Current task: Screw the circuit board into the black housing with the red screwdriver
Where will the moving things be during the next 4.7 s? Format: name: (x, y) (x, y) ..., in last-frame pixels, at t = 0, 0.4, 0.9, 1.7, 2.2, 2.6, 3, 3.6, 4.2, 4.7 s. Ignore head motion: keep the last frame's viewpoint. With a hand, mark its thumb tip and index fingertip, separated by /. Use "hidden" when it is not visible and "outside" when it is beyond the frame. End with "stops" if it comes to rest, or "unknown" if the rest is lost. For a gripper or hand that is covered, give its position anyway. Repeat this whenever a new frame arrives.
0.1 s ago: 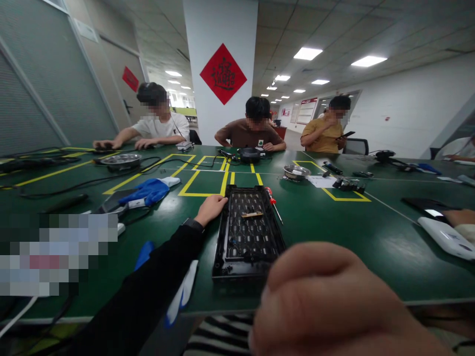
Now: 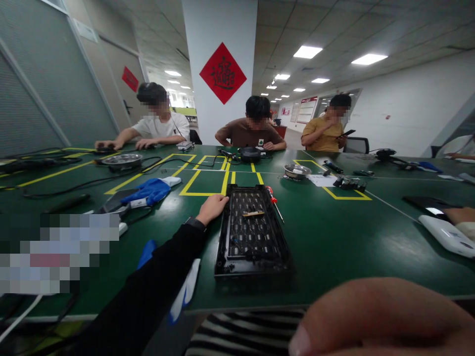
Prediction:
small green and tan circuit board: (253, 214) (253, 214) (252, 210) (250, 205) (246, 210) (249, 213) (250, 204) (250, 209) stops
left hand: (228, 198)/(225, 208) (228, 197)/(224, 208) (227, 194)/(224, 203) (227, 195)/(225, 201) (245, 199)/(250, 195) (247, 203)/(252, 202) (248, 203)/(249, 198) (250, 207)/(249, 206) (251, 207)/(249, 208) (251, 208)/(250, 210)

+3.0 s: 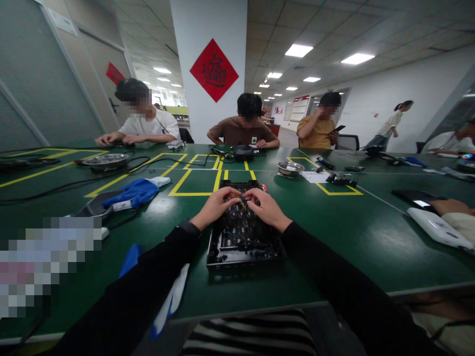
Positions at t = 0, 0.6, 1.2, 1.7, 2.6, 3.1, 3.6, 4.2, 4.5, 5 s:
small green and tan circuit board: (242, 202) (243, 207) (242, 210) (243, 211) (237, 213) (242, 209) (242, 210) (233, 221) (230, 244) (234, 251)
left hand: (240, 200)/(241, 195) (243, 205)/(242, 204) (243, 205)/(241, 206) (244, 206)/(242, 208) (242, 206)/(246, 208) (245, 207)/(244, 209) (245, 206)/(243, 207) (222, 195)/(216, 208) (227, 199)/(214, 210) (225, 200)/(215, 208)
right hand: (249, 203)/(245, 198) (248, 205)/(244, 202) (247, 204)/(244, 200) (244, 206)/(242, 205) (244, 204)/(242, 201) (244, 201)/(242, 201) (243, 204)/(242, 202) (243, 217)/(244, 215) (244, 237)/(237, 236) (247, 240)/(239, 240)

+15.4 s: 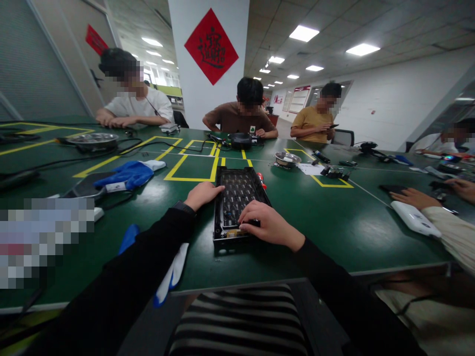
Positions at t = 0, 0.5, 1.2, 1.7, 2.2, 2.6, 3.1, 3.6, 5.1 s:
right hand: (242, 228)/(241, 228) (243, 228)/(241, 228) (242, 229)/(241, 228) (247, 215)/(241, 207) (240, 193)/(235, 192) (236, 194)/(234, 193) (229, 220)/(223, 220) (229, 228)/(226, 220) (263, 187)/(258, 179)

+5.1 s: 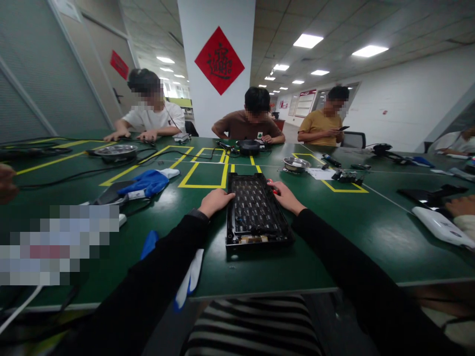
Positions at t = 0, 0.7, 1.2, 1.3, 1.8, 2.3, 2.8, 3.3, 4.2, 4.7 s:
red and black screwdriver: (275, 191) (296, 178) (260, 187) (262, 185) (270, 186) (268, 183) (269, 187) (274, 190) stops
left hand: (235, 194)/(226, 204) (235, 180)/(227, 186) (246, 171)/(256, 191) (244, 176)/(255, 192) (264, 213)/(253, 222) (260, 209)/(256, 221) stops
right hand: (274, 193)/(268, 185) (294, 171)/(288, 174) (266, 183)/(255, 176) (267, 184)/(259, 176) (270, 185)/(256, 181) (263, 191)/(256, 190) (265, 190)/(253, 187) (262, 194)/(256, 187) (262, 194)/(252, 185) (259, 198)/(257, 190)

